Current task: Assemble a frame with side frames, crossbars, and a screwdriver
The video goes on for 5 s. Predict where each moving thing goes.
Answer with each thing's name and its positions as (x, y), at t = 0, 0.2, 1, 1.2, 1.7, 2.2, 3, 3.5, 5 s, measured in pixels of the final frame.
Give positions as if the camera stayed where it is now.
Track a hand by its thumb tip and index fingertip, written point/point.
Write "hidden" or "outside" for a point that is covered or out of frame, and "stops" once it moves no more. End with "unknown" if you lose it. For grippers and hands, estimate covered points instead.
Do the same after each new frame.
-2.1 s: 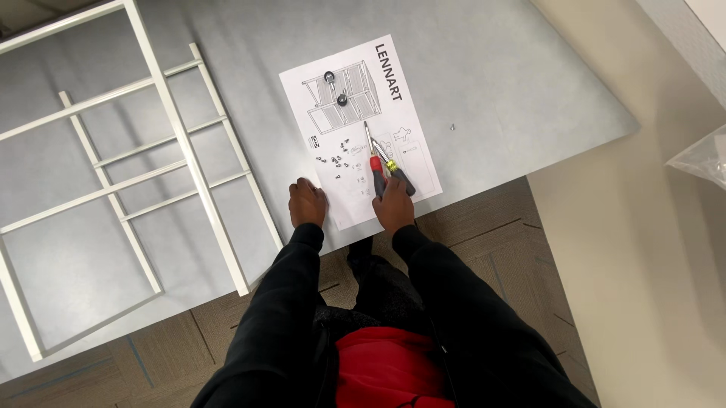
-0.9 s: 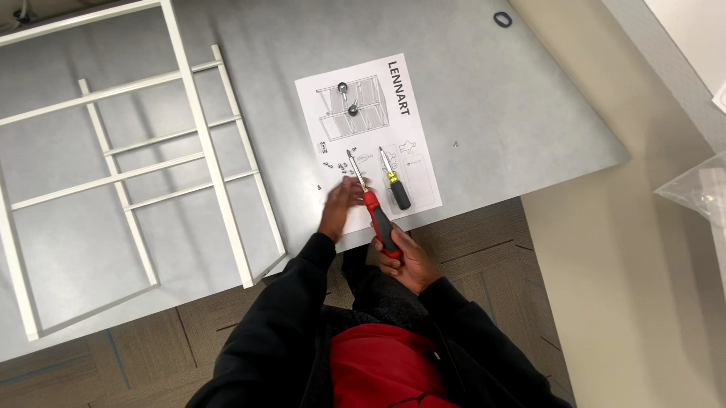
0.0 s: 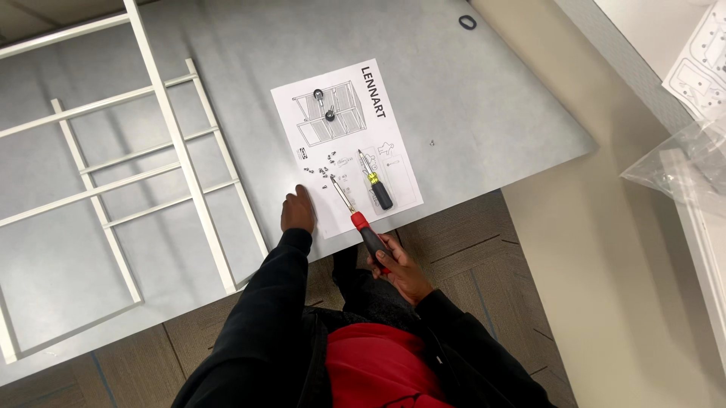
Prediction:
red and black screwdriver: (362, 224) (363, 225) (355, 269) (344, 285) (325, 342) (289, 353) (284, 334) (282, 336) (283, 329)
small screw: hidden hidden (291, 230) (273, 250) (236, 332) (217, 331) (237, 286) (238, 285) (240, 277)
left hand: (307, 208)/(300, 194) (316, 204)/(308, 199) (292, 220)/(288, 215) (281, 239)/(277, 233) (250, 308)/(257, 300) (226, 313)/(227, 294) (243, 282)/(254, 264) (245, 282)/(253, 262) (259, 293)/(257, 250)
right hand: (378, 250)/(372, 238) (380, 251)/(375, 237) (366, 307)/(377, 275) (355, 326)/(367, 295) (335, 384)/(340, 353) (300, 393)/(301, 365) (286, 375)/(300, 348) (278, 374)/(301, 348) (285, 369)/(308, 352)

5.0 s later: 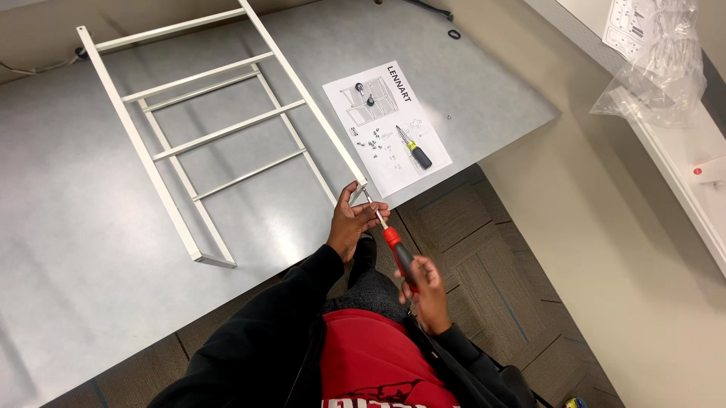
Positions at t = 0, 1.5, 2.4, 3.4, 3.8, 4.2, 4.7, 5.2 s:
right hand: (405, 267)/(417, 256) (404, 266)/(411, 254) (399, 268)/(411, 253) (399, 267)/(405, 249) (395, 269)/(407, 242) (417, 255)/(394, 257) (409, 263)/(404, 245) (395, 265)/(406, 236)

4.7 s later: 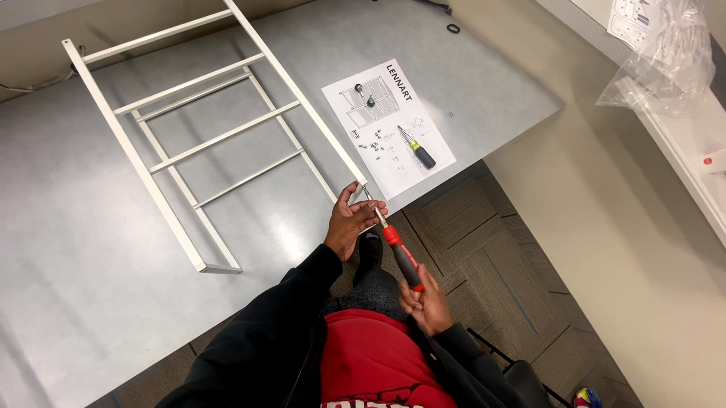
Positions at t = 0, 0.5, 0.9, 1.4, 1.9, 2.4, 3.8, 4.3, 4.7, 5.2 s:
red and black screwdriver: (392, 238) (393, 234) (392, 233) (391, 234) (389, 232) (386, 241) (364, 160) (365, 162) (386, 168) (382, 195)
white metal frame assembly: (218, 133) (217, 131) (215, 132) (216, 132) (216, 130) (215, 126) (256, 102) (253, 102) (251, 109) (251, 109)
left hand: (373, 202)/(358, 184) (373, 203)/(358, 183) (372, 202)/(357, 182) (372, 202)/(355, 182) (373, 203)/(355, 181) (380, 213)/(353, 179) (394, 146)/(381, 127) (386, 159)/(376, 142) (364, 192)/(364, 183) (365, 217)/(365, 207)
right hand: (417, 269)/(411, 249) (403, 271)/(413, 241) (401, 271)/(408, 245) (423, 257)/(403, 263) (406, 264)/(402, 249) (387, 265)/(391, 250) (372, 167)/(371, 163) (377, 174)/(373, 164) (389, 189)/(393, 183) (366, 219)/(373, 213)

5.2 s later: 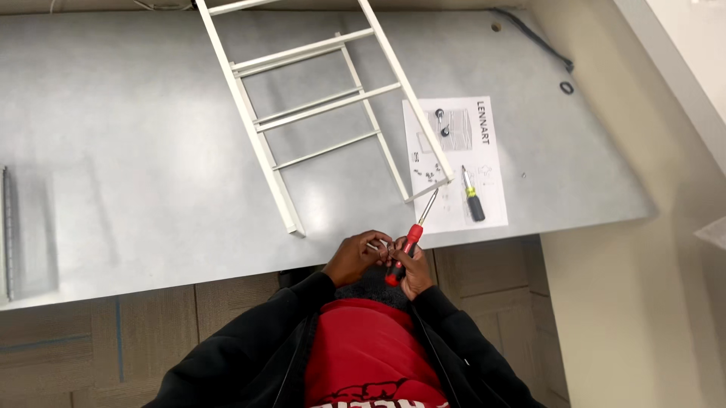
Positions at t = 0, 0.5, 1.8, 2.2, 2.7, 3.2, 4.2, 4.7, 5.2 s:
red and black screwdriver: (414, 236) (385, 263) (342, 300) (348, 305) (335, 297) (327, 287) (326, 282) (334, 283) (334, 282)
small screw: (374, 247) hidden (296, 262) (302, 266) (308, 247) (306, 229) (300, 227) (304, 230) (307, 229)
left hand: (387, 252)/(392, 242) (349, 278)/(354, 275) (291, 258)/(296, 253) (300, 266)/(306, 262) (306, 247)/(318, 244) (301, 233)/(318, 230) (305, 252)/(301, 219) (313, 255)/(310, 216) (315, 252)/(315, 217)
right hand: (389, 252)/(398, 249) (357, 272)/(367, 269) (337, 312)/(340, 294) (340, 323)/(344, 303) (324, 315)/(334, 293) (316, 309)/(329, 287) (324, 303)/(329, 286) (330, 324)/(351, 300) (351, 322)/(351, 305)

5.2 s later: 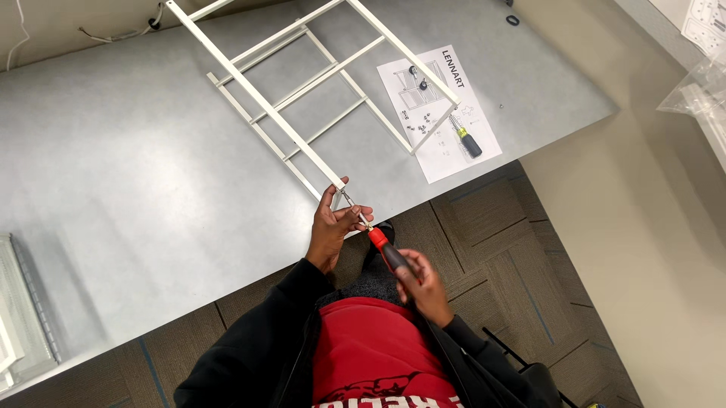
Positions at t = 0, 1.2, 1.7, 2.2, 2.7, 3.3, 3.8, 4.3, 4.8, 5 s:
red and black screwdriver: (378, 237) (378, 233) (374, 231) (372, 233) (370, 233) (371, 230) (365, 234) (360, 251) (366, 257) (367, 262)
white metal frame assembly: (320, 73) (320, 67) (321, 66) (318, 67) (311, 64) (306, 69) (309, 74) (327, 96) (328, 111) (329, 117)
small screw: (344, 192) (340, 188) (338, 187) (338, 186) (333, 185) (332, 186) (328, 187) (326, 204) (326, 209) (327, 212)
left hand: (359, 207)/(345, 181) (353, 198)/(343, 177) (350, 195)/(341, 176) (348, 196)/(339, 177) (345, 193)/(339, 175) (341, 194)/(335, 176) (339, 199)/(331, 180) (338, 217)/(326, 197) (342, 226)/(325, 204) (343, 229)/(323, 206)
right hand: (407, 264)/(399, 254) (419, 252)/(402, 254) (405, 261)/(398, 262) (386, 276)/(401, 260) (407, 255)/(394, 270) (388, 270)/(408, 254) (384, 270)/(394, 256) (382, 277)/(380, 267) (378, 291)/(382, 273) (381, 291)/(379, 283)

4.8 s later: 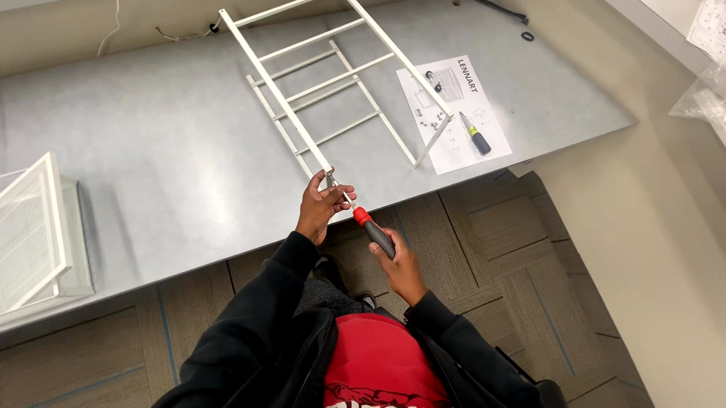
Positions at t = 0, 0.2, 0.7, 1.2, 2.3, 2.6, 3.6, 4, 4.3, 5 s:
red and black screwdriver: (363, 218) (362, 220) (363, 225) (362, 239) (319, 138) (319, 139) (297, 154) (313, 162) (364, 165) (453, 185)
white metal frame assembly: (338, 84) (339, 89) (342, 93) (325, 98) (308, 98) (311, 98) (299, 98) (299, 88) (301, 84) (312, 79)
left hand: (343, 188)/(332, 171) (344, 191)/(330, 173) (344, 195)/(330, 176) (322, 200)/(329, 197) (315, 219)/(321, 219) (312, 217)/(319, 216) (290, 205)/(294, 205) (272, 170)/(284, 172) (279, 144)/(290, 145) (287, 135)/(281, 128)
right hand: (370, 248)/(377, 236) (372, 246)/(373, 243) (368, 254)/(374, 245) (357, 275)/(362, 271) (314, 157)/(319, 169) (313, 157)/(318, 165) (288, 172)/(289, 176) (303, 178)/(303, 177) (351, 178)/(351, 183) (436, 193)/(441, 195)

